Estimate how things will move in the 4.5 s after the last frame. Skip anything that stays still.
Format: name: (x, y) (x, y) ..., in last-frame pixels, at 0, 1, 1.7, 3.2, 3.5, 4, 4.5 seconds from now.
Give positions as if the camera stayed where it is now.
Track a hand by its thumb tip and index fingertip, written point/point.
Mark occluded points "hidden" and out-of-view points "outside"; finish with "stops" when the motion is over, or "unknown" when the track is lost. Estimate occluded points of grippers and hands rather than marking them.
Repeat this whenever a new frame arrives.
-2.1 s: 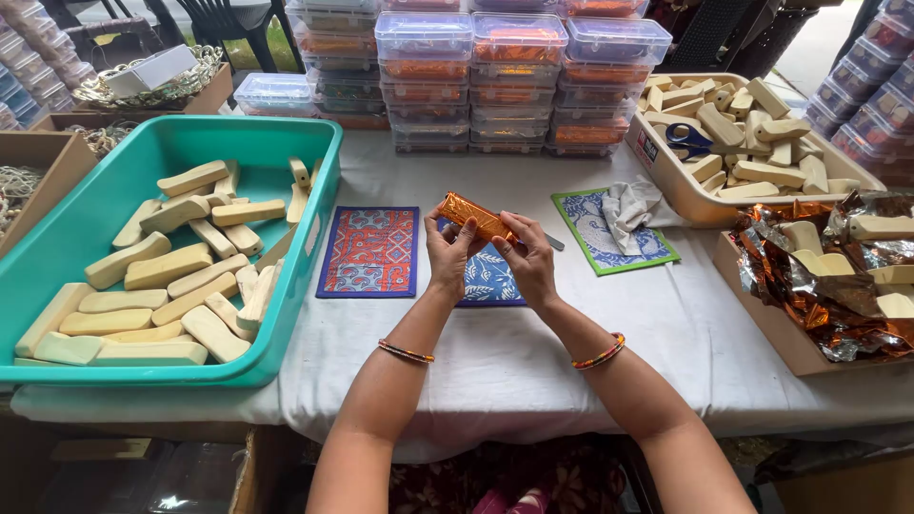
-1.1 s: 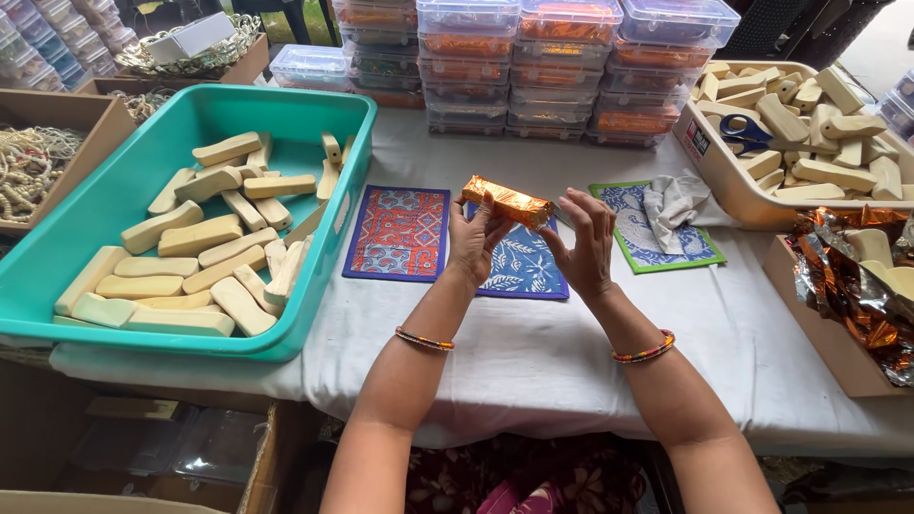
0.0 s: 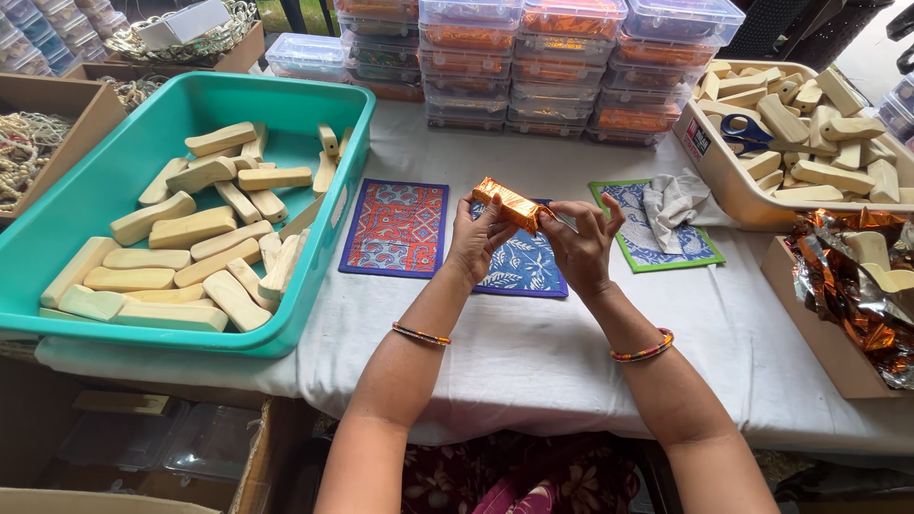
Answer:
right hand: (539, 224)/(538, 220) (554, 225)/(547, 213) (554, 220)/(556, 202) (538, 229)/(546, 219) (532, 231)/(534, 216) (535, 227)/(543, 223) (531, 234)/(552, 207)

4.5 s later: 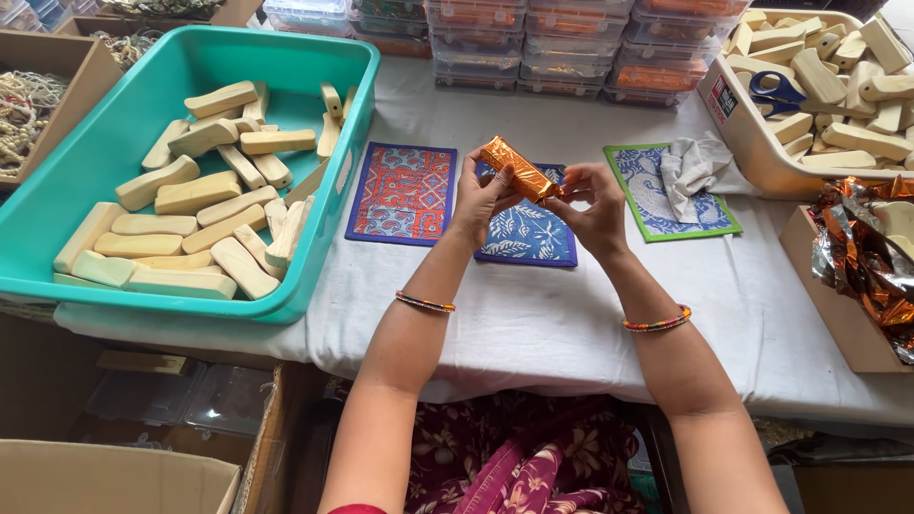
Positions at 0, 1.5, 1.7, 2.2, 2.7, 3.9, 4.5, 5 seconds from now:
orange foil-wrapped bar: (518, 170) (521, 170) (534, 181) (545, 199) (548, 207) (553, 187) (573, 174) (574, 172)
left hand: (509, 165)/(494, 148) (512, 165)/(499, 152) (519, 173)/(516, 153) (530, 189)/(541, 171) (526, 188)/(496, 136) (515, 264)/(477, 188) (578, 175)/(547, 145) (585, 183)/(551, 140)
right hand: (542, 201)/(565, 172) (554, 192)/(570, 179) (548, 220)/(577, 152) (539, 237)/(562, 151) (541, 232)/(558, 169) (545, 206)/(569, 161) (583, 175)/(596, 157) (598, 174)/(595, 156)

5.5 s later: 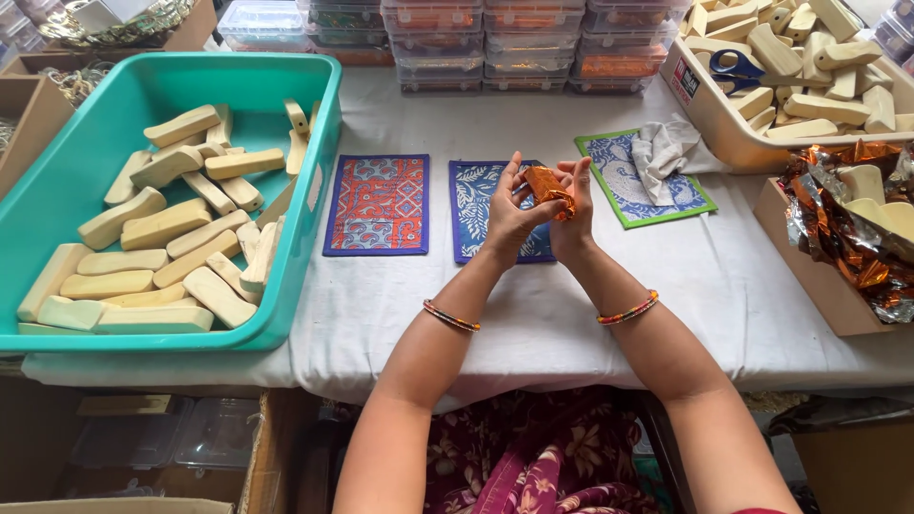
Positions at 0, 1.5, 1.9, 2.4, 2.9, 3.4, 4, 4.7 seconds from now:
orange foil-wrapped bar: (548, 191) (497, 183) (481, 173) (447, 160) (493, 171) (496, 177) (509, 193) (513, 194)
left hand: (561, 206)/(518, 155) (505, 178)/(453, 158) (487, 171)/(433, 158) (451, 158)/(400, 159) (512, 187)/(441, 131) (521, 189)/(447, 130) (497, 190)/(470, 170) (492, 194)/(475, 165)

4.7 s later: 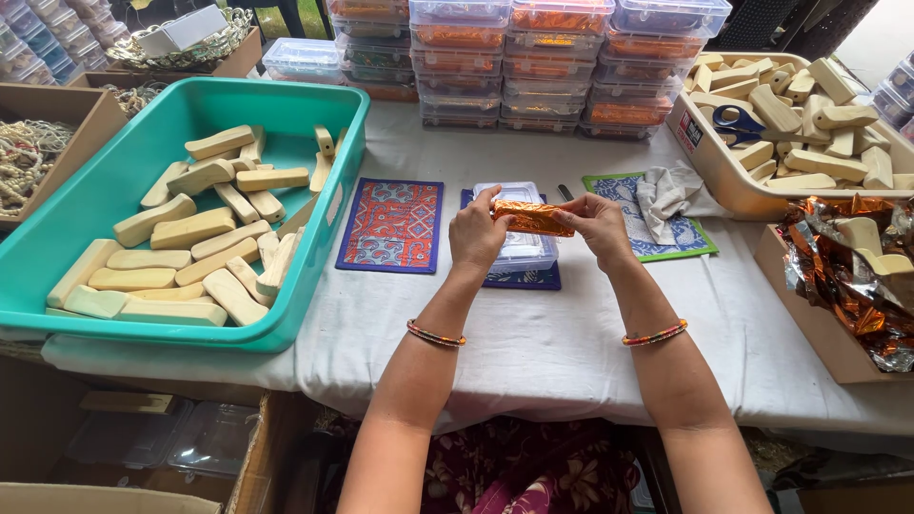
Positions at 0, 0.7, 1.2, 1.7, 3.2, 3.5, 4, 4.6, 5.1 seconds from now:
orange foil-wrapped bar: (533, 217) (534, 221) (572, 189) (584, 180) (517, 235) (511, 238) (507, 239) (504, 236) (516, 236)
clear plastic lidded box: (517, 236) (517, 236) (525, 225) (519, 212) (519, 242) (515, 242) (509, 234) (511, 240) (505, 254)
left hand: (513, 216)/(499, 189) (514, 219)/(502, 183) (541, 247)/(509, 191) (535, 250)/(525, 208) (478, 185)/(475, 179) (480, 200)/(482, 189) (482, 181)/(466, 180) (493, 199)/(487, 193) (497, 246)/(491, 234)
right hand: (556, 212)/(561, 211) (540, 224)/(545, 209) (581, 189)/(588, 180) (594, 181)/(605, 173) (525, 247)/(527, 230) (531, 245)/(531, 234) (526, 235)/(524, 235) (513, 244)/(516, 235) (516, 241)/(536, 235)

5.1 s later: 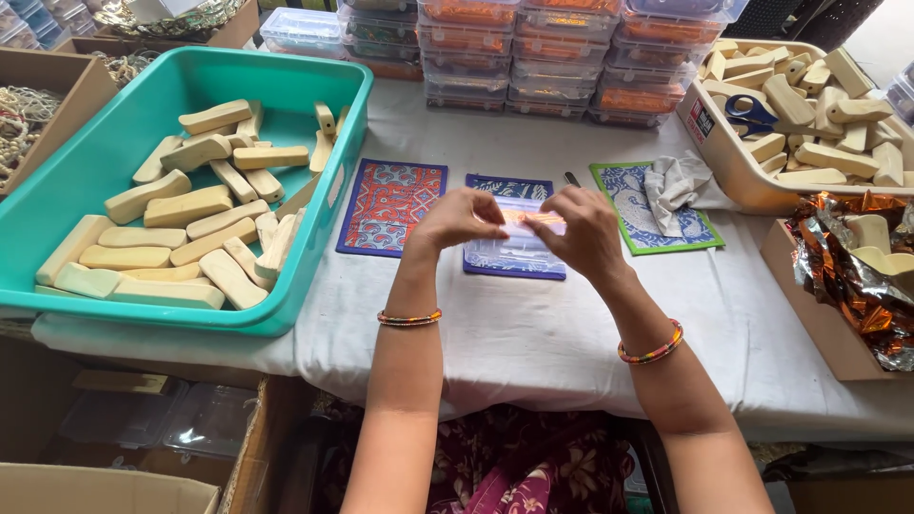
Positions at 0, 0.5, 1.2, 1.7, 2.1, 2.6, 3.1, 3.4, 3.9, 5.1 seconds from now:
orange foil-wrapped bar: (526, 218) (515, 207) (487, 121) (481, 127) stops
clear plastic lidded box: (517, 236) (514, 212) (485, 126) (481, 132) stops
blue-handled scissors: (756, 116) (756, 116) (756, 116) (756, 116) (756, 116) (756, 116) (756, 116) (756, 116) (739, 113) (816, 168)
left hand: (506, 228)/(500, 217) (468, 170)/(444, 156) (499, 216)/(490, 188) (498, 215)/(489, 196) (501, 223)/(494, 200) (499, 226)/(495, 206) (493, 228)/(490, 214) (500, 221)/(501, 214) (569, 212)/(552, 213) (573, 213)/(555, 213)
right hand: (526, 223)/(546, 219) (520, 237)/(522, 226) (496, 141)/(493, 139) (503, 149)/(487, 129) (804, 171)/(808, 161) (787, 171)/(794, 168) (543, 219)/(558, 195) (600, 193)/(618, 171) (738, 125)/(758, 117) (762, 126)/(789, 123)

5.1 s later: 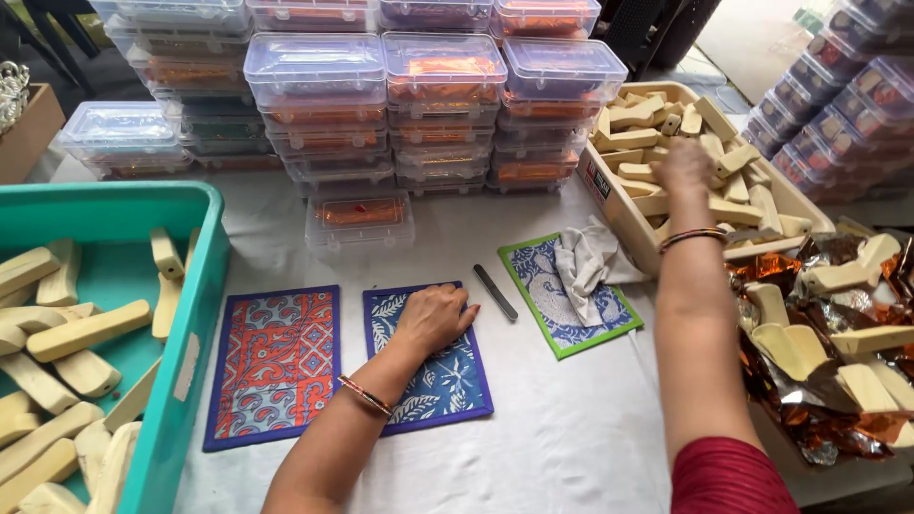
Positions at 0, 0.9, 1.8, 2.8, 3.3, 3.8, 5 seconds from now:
flat gray metal file: (496, 291) (496, 291) (496, 291) (496, 291) (496, 291) (496, 291) (431, 324)
pale rectangular bar: hidden (710, 123) (681, 128) (635, 90) (449, 269) (449, 348) (430, 308)
pale rectangular bar: hidden hidden hidden (664, 117) (486, 257) (440, 372) (432, 369)
left hand: (477, 307)/(458, 307) (481, 304)/(460, 305) (479, 302)/(460, 303) (480, 299)/(461, 300) (449, 291)/(418, 255) (455, 377)/(438, 300) (399, 292)/(431, 275)
right hand: (651, 165)/(675, 160) (697, 134)/(718, 126) (675, 133)/(694, 121) (623, 110)/(649, 112) (488, 267)/(480, 264) (453, 331)/(450, 322) (454, 339)/(448, 318)

